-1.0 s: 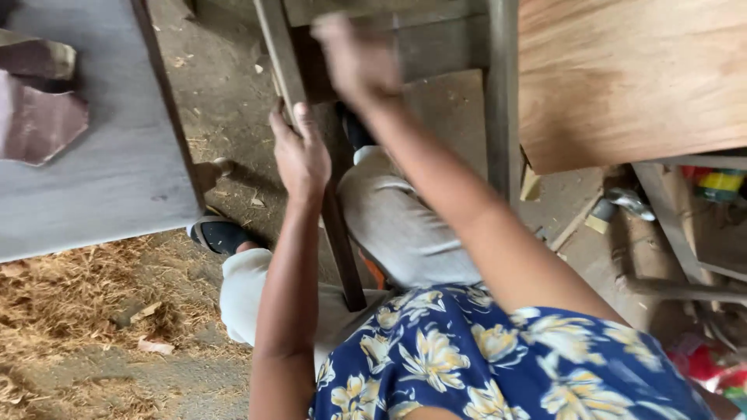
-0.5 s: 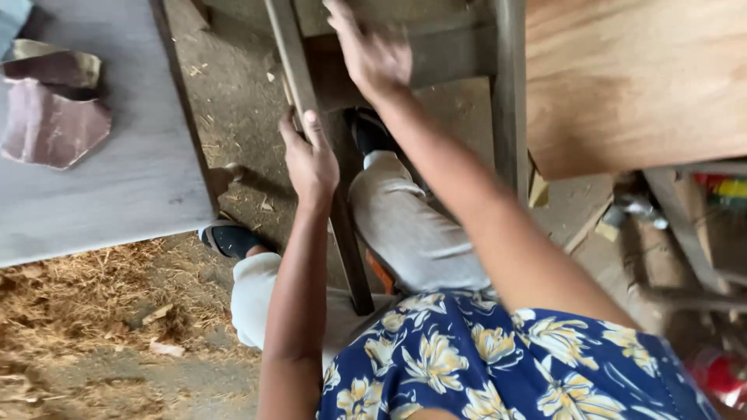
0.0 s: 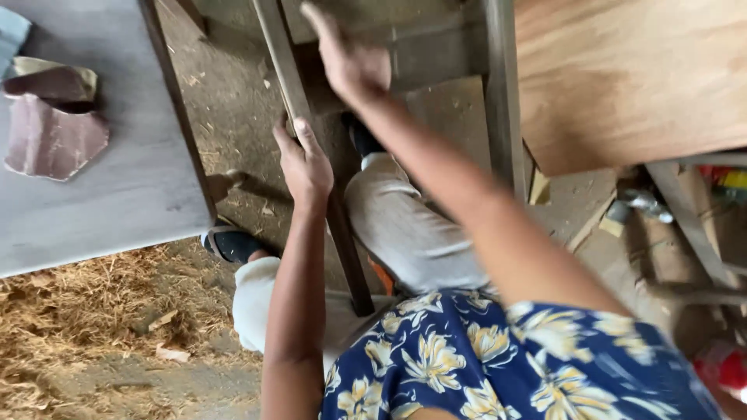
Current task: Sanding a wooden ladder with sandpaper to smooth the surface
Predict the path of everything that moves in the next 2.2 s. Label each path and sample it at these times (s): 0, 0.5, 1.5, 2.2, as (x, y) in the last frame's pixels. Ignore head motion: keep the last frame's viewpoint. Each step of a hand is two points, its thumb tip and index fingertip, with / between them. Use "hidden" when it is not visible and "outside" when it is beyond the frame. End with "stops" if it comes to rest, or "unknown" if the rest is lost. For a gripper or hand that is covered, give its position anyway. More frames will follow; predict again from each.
small piece of sandpaper: (376, 65) (358, 73) (368, 84) (438, 23)
right hand: (307, 30)/(327, 66) (303, 47)/(285, 25) (311, 54)/(303, 29) outside

